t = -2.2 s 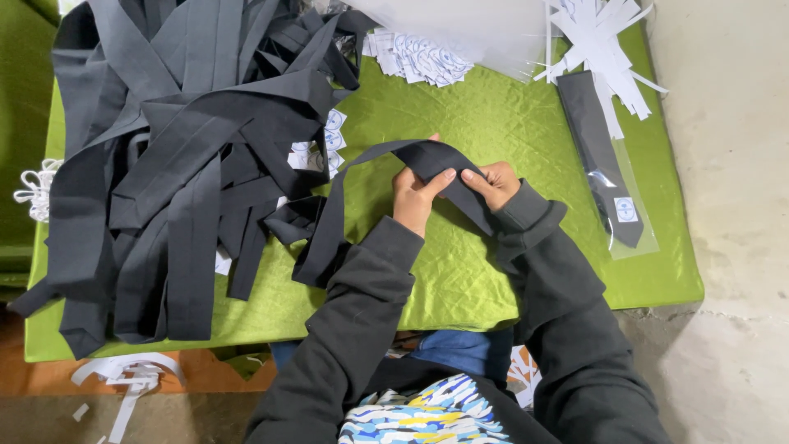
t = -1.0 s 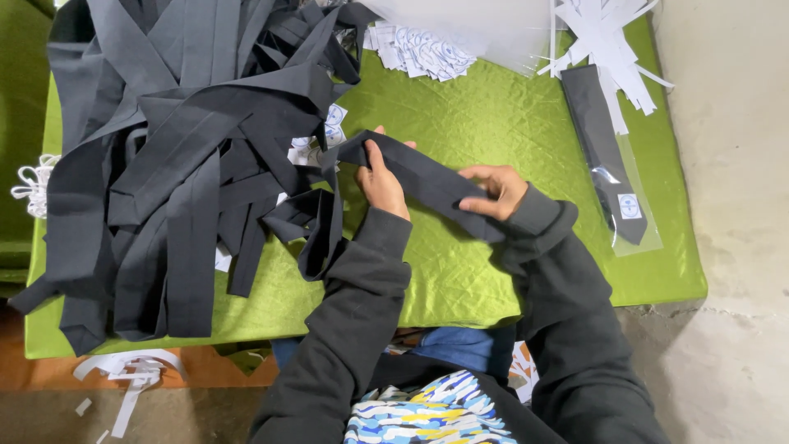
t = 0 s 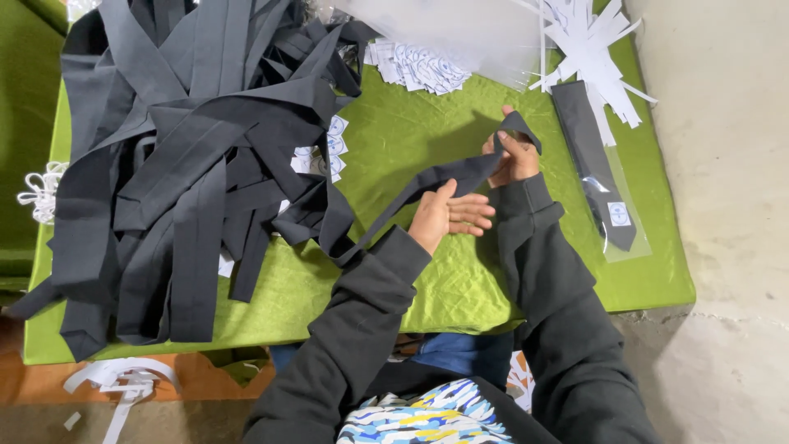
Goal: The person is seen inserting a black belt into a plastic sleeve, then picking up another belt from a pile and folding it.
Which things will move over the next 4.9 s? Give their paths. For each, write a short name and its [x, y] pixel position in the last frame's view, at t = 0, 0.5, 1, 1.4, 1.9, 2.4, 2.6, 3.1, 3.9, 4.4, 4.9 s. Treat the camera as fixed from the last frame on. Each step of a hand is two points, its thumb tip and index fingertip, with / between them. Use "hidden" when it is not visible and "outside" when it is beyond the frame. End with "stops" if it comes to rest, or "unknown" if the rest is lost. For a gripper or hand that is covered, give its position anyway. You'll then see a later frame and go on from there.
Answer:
black necktie: [450, 176] [466, 147] [438, 159] [459, 175] [462, 183] [451, 166] [444, 166] [462, 160] [459, 159] stops
left hand: [454, 180]/[488, 201] [449, 161]/[430, 152] [441, 169]/[434, 149] [463, 196]/[450, 132] [464, 210]/[468, 156] [454, 166]/[449, 162] [430, 166]/[431, 169] [443, 170]/[450, 178] [452, 190]/[446, 199] [452, 181]/[453, 189] [449, 182]/[451, 190]
right hand: [498, 131]/[507, 104] [473, 122]/[473, 126] [434, 155]/[440, 153] [479, 129]/[469, 149] [501, 122]/[477, 126] [467, 137]/[464, 164] [437, 154]/[443, 156] [482, 131]/[479, 163] [460, 137]/[462, 131] [482, 139]/[466, 161] [458, 131]/[457, 166]

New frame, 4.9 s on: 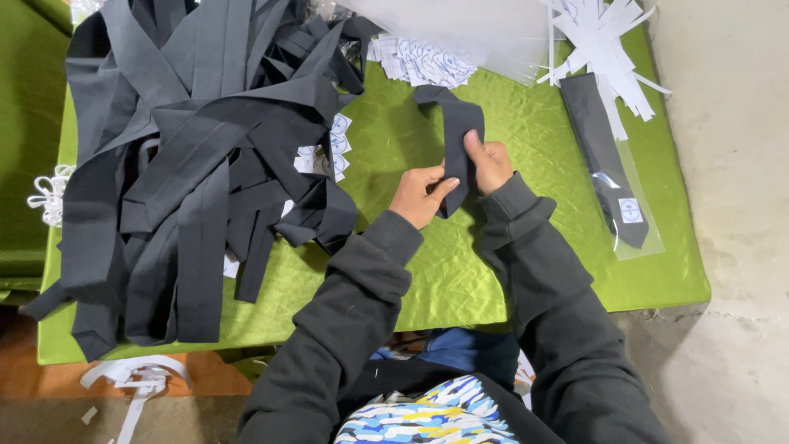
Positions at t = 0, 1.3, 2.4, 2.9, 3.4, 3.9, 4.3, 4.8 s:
left hand: [453, 180]/[455, 188] [443, 173]/[453, 185] [441, 174]/[442, 178] [452, 181]/[442, 192] [446, 179]/[446, 188] [448, 181]/[439, 178] [441, 185]/[441, 185] [434, 168]/[436, 193]
right hand: [463, 128]/[462, 163] [463, 138]/[461, 133] [440, 166]/[443, 150] [464, 121]/[461, 148] [444, 167]/[439, 146] [468, 135]/[457, 141] [479, 130]/[462, 132] [429, 171]/[431, 160]

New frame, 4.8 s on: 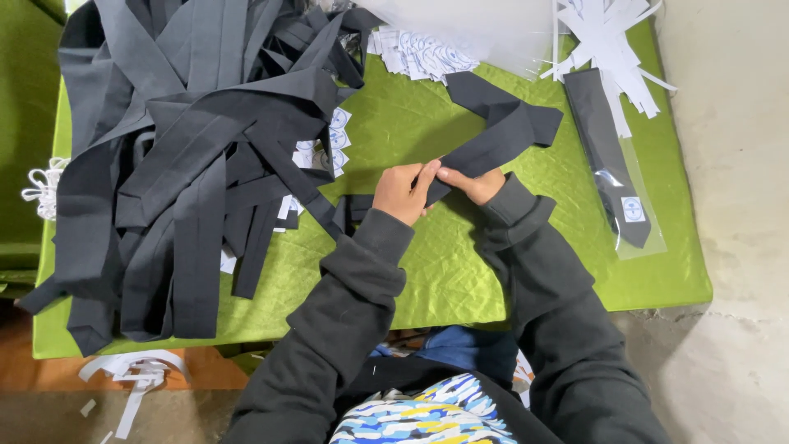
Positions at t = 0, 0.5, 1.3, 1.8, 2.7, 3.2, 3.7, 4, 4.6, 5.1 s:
black necktie: [475, 154] [465, 156] [473, 144] [478, 148] [487, 140] [489, 144] [493, 132] [503, 121] [486, 132] [494, 130]
left hand: [434, 164]/[437, 189] [437, 176]/[434, 164] [437, 175]/[435, 170] [438, 174]/[436, 172] [436, 170]/[436, 179] [435, 170]/[440, 182] [436, 172]/[440, 183] [436, 173]/[445, 179] [434, 170]/[435, 174] [447, 181]/[442, 182]
right hand: [430, 168]/[432, 156] [469, 118]/[485, 128] [487, 117]/[478, 115] [430, 173]/[438, 163] [467, 135]/[467, 137] [433, 171]/[443, 153] [471, 128]/[463, 139] [474, 129]/[463, 131] [445, 183]/[438, 146] [466, 141]/[467, 145]

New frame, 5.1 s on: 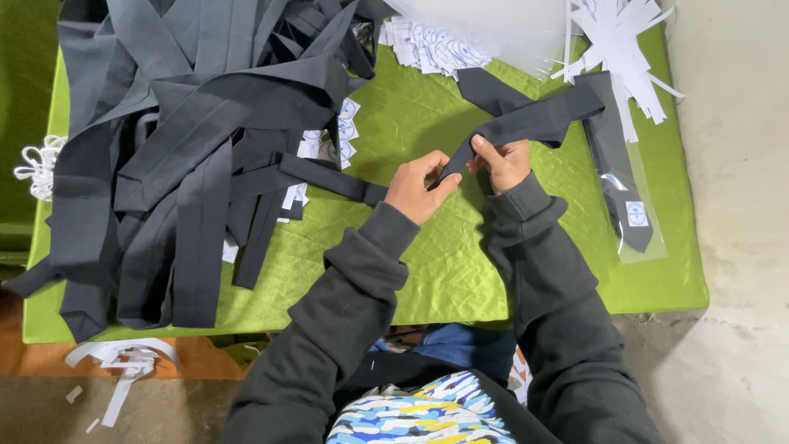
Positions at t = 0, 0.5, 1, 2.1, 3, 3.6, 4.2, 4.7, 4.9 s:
black necktie: [505, 128] [519, 126] [515, 129] [511, 117] [514, 115] [521, 113] [521, 128] stops
left hand: [457, 177]/[451, 179] [463, 187]/[444, 193] [450, 161]/[444, 172] [457, 186]/[455, 199] [455, 192]/[443, 194] [448, 189]/[449, 170] [451, 164]/[449, 185] [431, 148]/[433, 155] [424, 145]/[430, 152]
right hand: [475, 138]/[475, 142] [544, 110]/[535, 127] [470, 144]/[462, 154] [498, 120]/[485, 119] [509, 116]/[498, 138] [515, 118]/[495, 115] [449, 180]/[443, 151] [499, 122]/[473, 129] [458, 154]/[456, 129]

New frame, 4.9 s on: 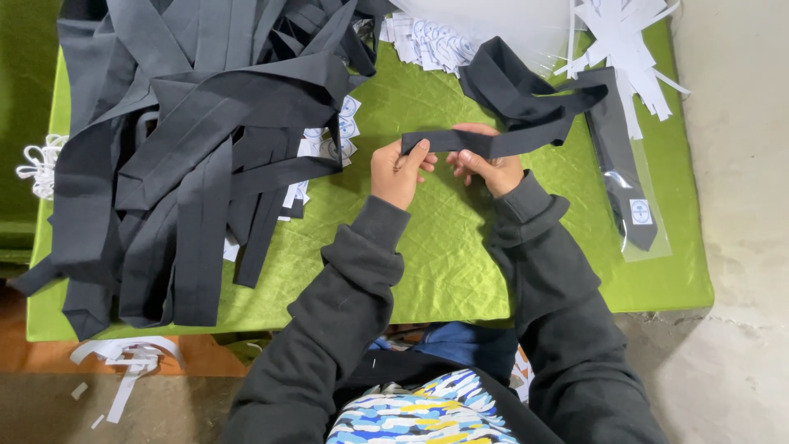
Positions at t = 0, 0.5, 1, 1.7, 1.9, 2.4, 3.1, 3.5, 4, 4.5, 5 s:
left hand: [426, 142]/[431, 149] [437, 150]/[441, 155] [435, 144]/[448, 162] [434, 148]/[441, 142] [442, 157]/[442, 146] [438, 145]/[449, 167] [446, 151]/[440, 175] [432, 138]/[440, 172] [450, 160]/[452, 164] [433, 144]/[442, 161] [443, 151]/[444, 178]
right hand: [460, 152]/[458, 126] [464, 139]/[457, 156] [464, 140]/[460, 146] [511, 118]/[483, 135] [443, 163]/[445, 158] [472, 134]/[455, 155] [456, 143]/[453, 171] [466, 136]/[459, 163] [460, 144]/[454, 156] stops

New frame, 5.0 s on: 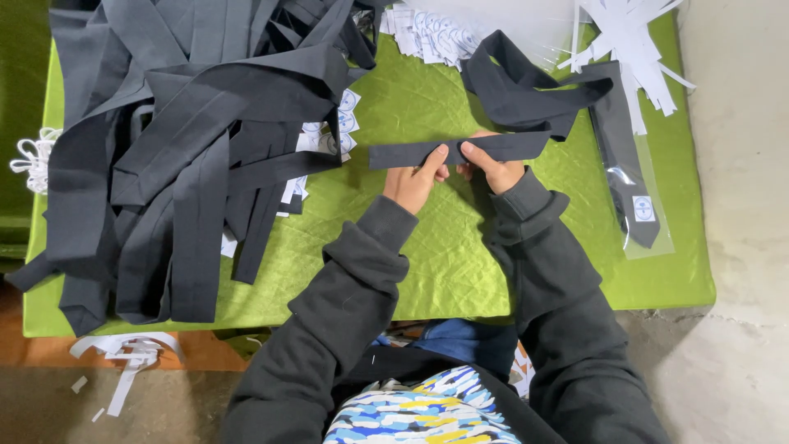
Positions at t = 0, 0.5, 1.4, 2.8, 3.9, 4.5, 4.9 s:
black necktie: [520, 121] [516, 123] [504, 129] [489, 126] [507, 125] stops
left hand: [445, 147]/[445, 174] [454, 145]/[449, 174] [482, 182]/[457, 131] [455, 166]/[452, 136] [444, 153]/[448, 145] [455, 158]/[450, 142] [467, 158]/[465, 151]
right hand: [460, 142]/[458, 156] [457, 146]/[455, 162] [462, 139]/[456, 143] [466, 143]/[450, 128] [491, 124]/[478, 122] [492, 123]/[463, 145] [473, 134]/[473, 137]

